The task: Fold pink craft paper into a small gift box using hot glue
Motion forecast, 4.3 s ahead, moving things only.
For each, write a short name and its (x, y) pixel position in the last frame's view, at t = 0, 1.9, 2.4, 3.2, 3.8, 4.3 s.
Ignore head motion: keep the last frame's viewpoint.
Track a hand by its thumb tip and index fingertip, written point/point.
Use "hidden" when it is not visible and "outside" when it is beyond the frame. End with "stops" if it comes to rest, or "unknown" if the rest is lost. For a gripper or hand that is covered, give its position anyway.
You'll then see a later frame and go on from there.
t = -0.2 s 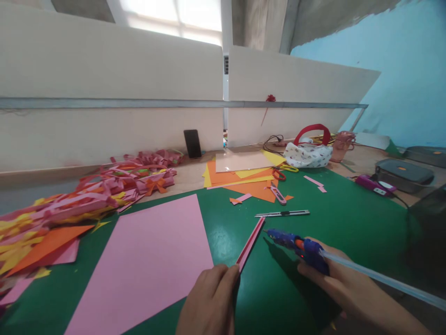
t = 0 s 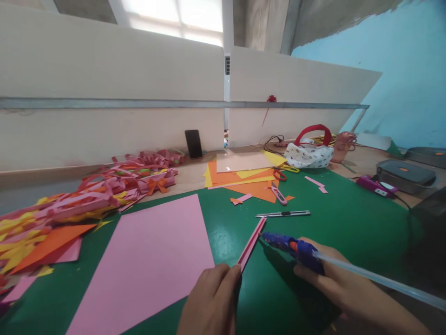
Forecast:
long folded pink paper strip: (252, 244) hidden hidden (240, 265) (234, 274) (234, 275)
blue hot glue gun: (294, 248) (282, 272) (289, 240) (250, 317) (262, 295) (244, 323)
right hand: (296, 266)/(290, 260) (292, 294)/(281, 286) (295, 258)/(292, 254) outside (280, 327)/(273, 323) outside

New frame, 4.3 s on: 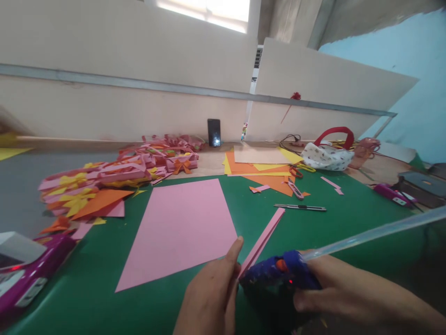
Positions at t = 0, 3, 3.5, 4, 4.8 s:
long folded pink paper strip: (261, 245) hidden (260, 240) (269, 224) (255, 248)
blue hot glue gun: (282, 273) (340, 199) (347, 205) stops
right hand: (301, 308)/(282, 297) (342, 207)/(335, 198) (275, 258)/(268, 229) (291, 221)/(282, 201) (291, 222)/(280, 208)

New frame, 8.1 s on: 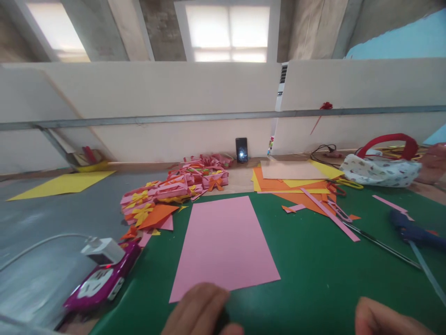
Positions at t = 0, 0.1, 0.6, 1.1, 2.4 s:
large pink paper sheet: (223, 244) (225, 246) (243, 268) (270, 301) (267, 273)

